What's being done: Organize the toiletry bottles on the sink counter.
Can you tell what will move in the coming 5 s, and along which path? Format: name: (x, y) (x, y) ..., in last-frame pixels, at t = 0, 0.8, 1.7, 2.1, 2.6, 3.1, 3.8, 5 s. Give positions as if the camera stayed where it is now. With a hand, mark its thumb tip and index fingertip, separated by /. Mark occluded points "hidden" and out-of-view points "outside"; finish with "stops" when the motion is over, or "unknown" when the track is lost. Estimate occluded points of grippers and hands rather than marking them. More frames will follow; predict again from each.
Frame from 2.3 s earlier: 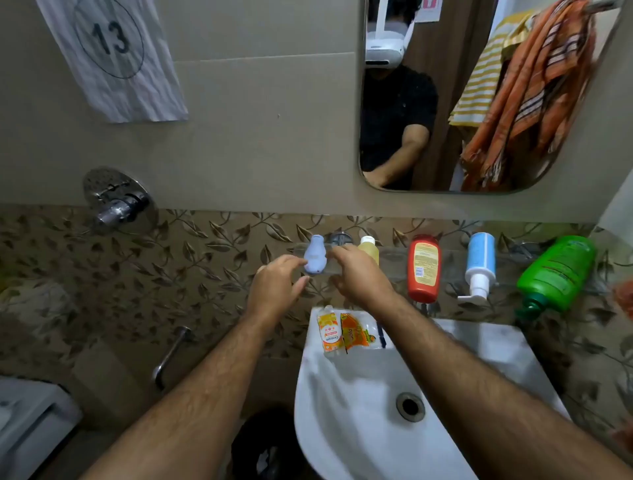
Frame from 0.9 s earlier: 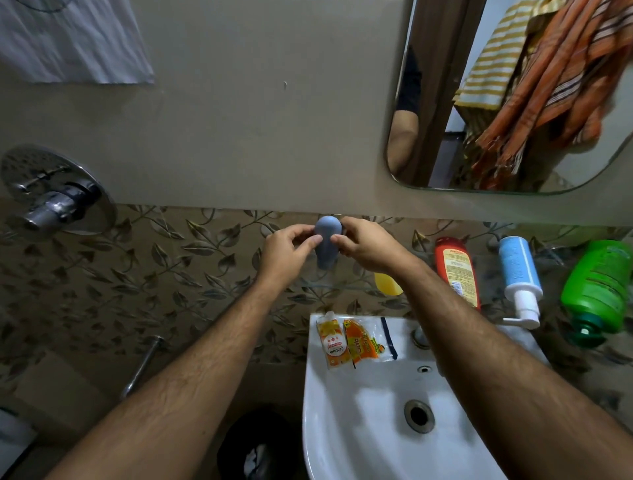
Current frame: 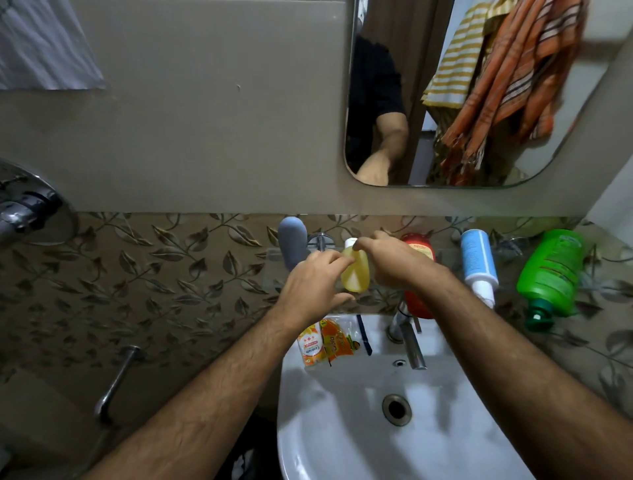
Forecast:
small yellow squeeze bottle: (355, 268) (359, 242) stops
red shampoo bottle: (419, 259) (419, 259) (421, 277) (422, 276) (440, 240) (429, 217) (434, 211) (425, 222)
blue bottle with white pump: (479, 262) (479, 262) (479, 262) (479, 262) (479, 262) (479, 262) (479, 262) (505, 240)
left hand: (355, 293)/(354, 252) (351, 246)/(350, 232) (382, 280)/(394, 253) (406, 301)/(420, 268) (417, 251)/(425, 225) (430, 208)/(417, 196) (447, 231)/(446, 216) (492, 249)/(490, 214)
right hand: (373, 271)/(353, 243) (364, 236)/(363, 237) (431, 247)/(413, 233) (436, 280)/(426, 259) (443, 252)/(430, 232) (438, 219)/(432, 206) (460, 224)/(458, 206) (511, 237)/(500, 223)

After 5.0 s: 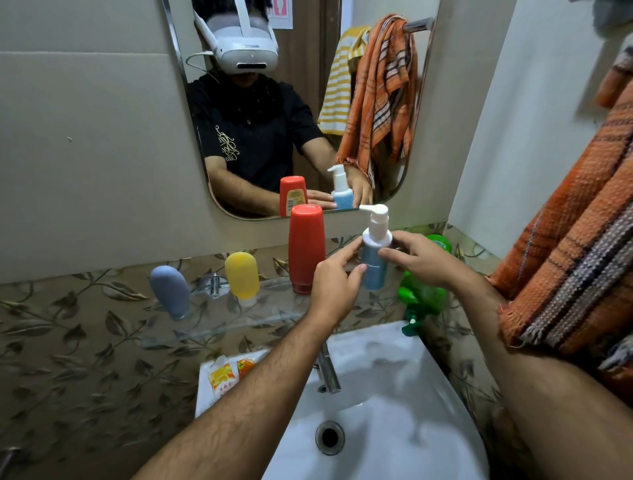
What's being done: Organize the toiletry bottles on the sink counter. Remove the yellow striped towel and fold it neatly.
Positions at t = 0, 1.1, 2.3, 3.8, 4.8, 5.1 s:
green pump bottle: (425, 284) (423, 279) (442, 224) (432, 225) stops
left hand: (364, 265)/(359, 234) (390, 293)/(402, 274) (425, 252)/(415, 215) (442, 296)/(420, 257) outside/(498, 380) unknown
right hand: (379, 251)/(370, 240) (439, 271)/(423, 251) (452, 224)/(449, 217) (432, 254)/(448, 238) outside unknown

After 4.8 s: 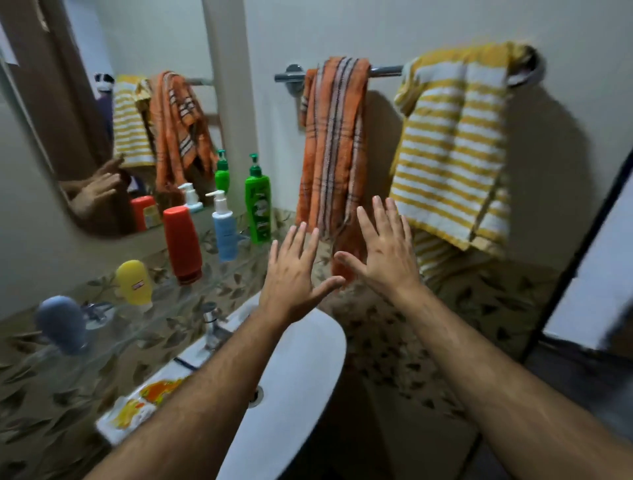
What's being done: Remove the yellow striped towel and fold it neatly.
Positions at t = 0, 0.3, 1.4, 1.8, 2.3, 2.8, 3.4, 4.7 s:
yellow and white striped towel: (455, 158) (455, 158) (452, 219) (448, 217) (444, 265) (438, 324) (382, 324) (367, 365)
left hand: (342, 273)/(314, 226) (407, 229)/(376, 188) (459, 122)/(426, 137) (441, 170)/(442, 185) (426, 175)/(422, 188) (426, 157)/(437, 189) (398, 189)/(394, 195) (340, 247)/(333, 251)
right hand: (339, 249)/(362, 208) (403, 217)/(430, 173) (433, 199)/(435, 191) (469, 148)/(449, 195) (438, 161)/(437, 153) (437, 182)/(429, 181) (399, 197)/(409, 191) (317, 271)/(320, 271)

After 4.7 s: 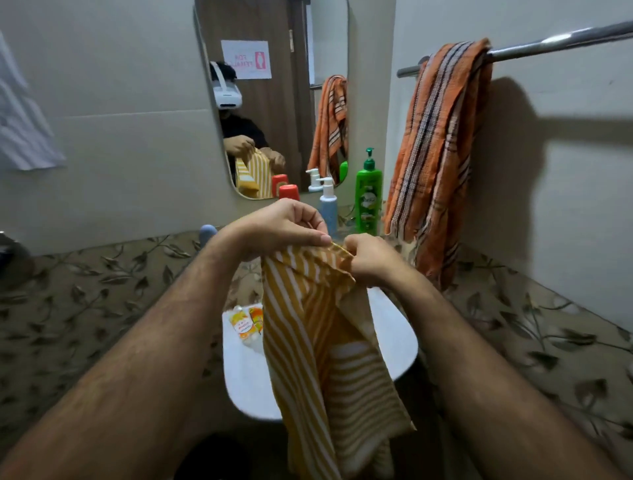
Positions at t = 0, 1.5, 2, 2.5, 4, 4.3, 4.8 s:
yellow and white striped towel: (326, 356) (287, 330) (288, 332) (279, 345) (309, 368) (331, 361) (316, 367)
left hand: (330, 240)/(326, 241) (256, 221)/(257, 231) (231, 258)/(214, 263) (191, 269)/(187, 290) (232, 282)/(231, 299) (294, 281)/(297, 277) (285, 309)/(275, 316)
right hand: (335, 261)/(343, 264) (317, 237)/(322, 248) (313, 232)/(324, 233) (324, 214)/(342, 224) (317, 247)/(329, 263) (303, 279)/(291, 259) (311, 276)/(321, 280)

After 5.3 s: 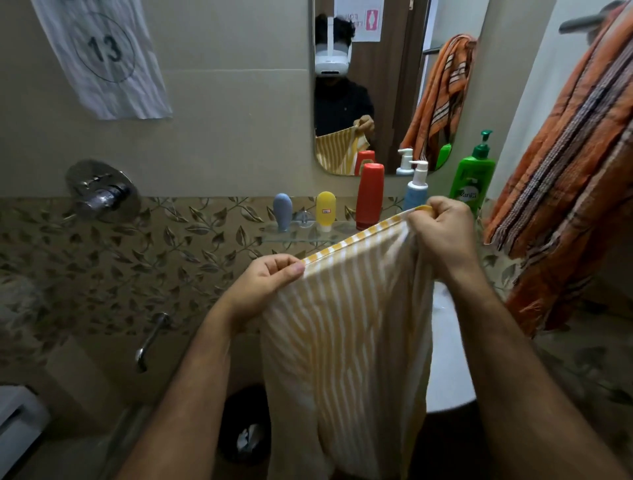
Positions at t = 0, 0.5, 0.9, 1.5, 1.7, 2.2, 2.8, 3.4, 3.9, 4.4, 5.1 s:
yellow and white striped towel: (346, 351) (319, 370) (324, 357) (339, 369) (344, 360) (340, 368) (342, 356) (346, 346) (330, 376) (335, 372) (312, 400)
left hand: (306, 266)/(311, 278) (322, 263)/(324, 266) (302, 266)/(303, 278) (341, 263)/(341, 267) (321, 271)/(323, 284) (328, 266)/(331, 271) (309, 280)/(311, 289) (307, 259)/(307, 261) (323, 280)/(322, 295) (272, 281)/(277, 284) (299, 306)/(293, 311)
right hand: (413, 216)/(420, 228) (328, 270)/(337, 232) (348, 238)/(358, 249) (329, 278)/(333, 271) (351, 254)/(364, 267) (340, 279)/(339, 244) (363, 263)/(369, 267) (372, 260)/(383, 249) (348, 274)/(357, 286) (371, 276)/(388, 287) (317, 301)/(338, 311)

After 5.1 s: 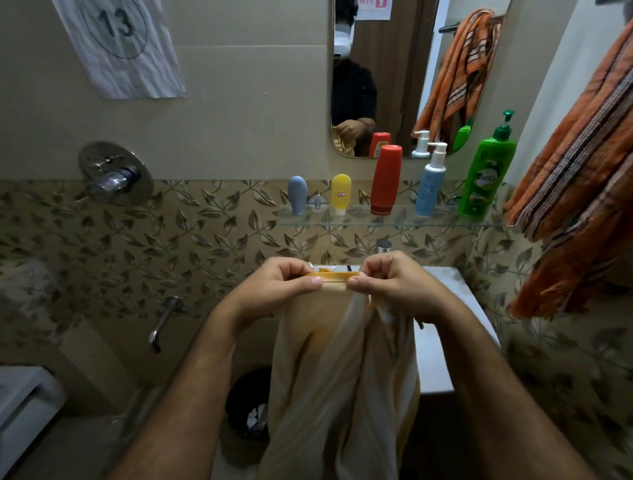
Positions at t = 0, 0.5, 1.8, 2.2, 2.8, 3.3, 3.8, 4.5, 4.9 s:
yellow and white striped towel: (343, 376) (328, 368) (341, 378) (342, 374) (348, 379) (352, 371) (351, 373) (340, 368) (341, 372)
left hand: (328, 285)/(322, 290) (296, 270)/(294, 272) (322, 284)/(315, 286) (305, 264)/(305, 267) (357, 283)/(353, 256) (338, 271)/(341, 276) (360, 263)/(366, 272) (353, 276)/(355, 270) (356, 278)/(360, 265)
right hand: (345, 281)/(365, 291) (360, 276)/(374, 280) (355, 273)/(360, 286) (366, 263)/(369, 277) (362, 264)/(359, 254) (388, 240)/(388, 238) (367, 260)/(366, 241) (364, 256)/(369, 261) (346, 267)/(347, 272)

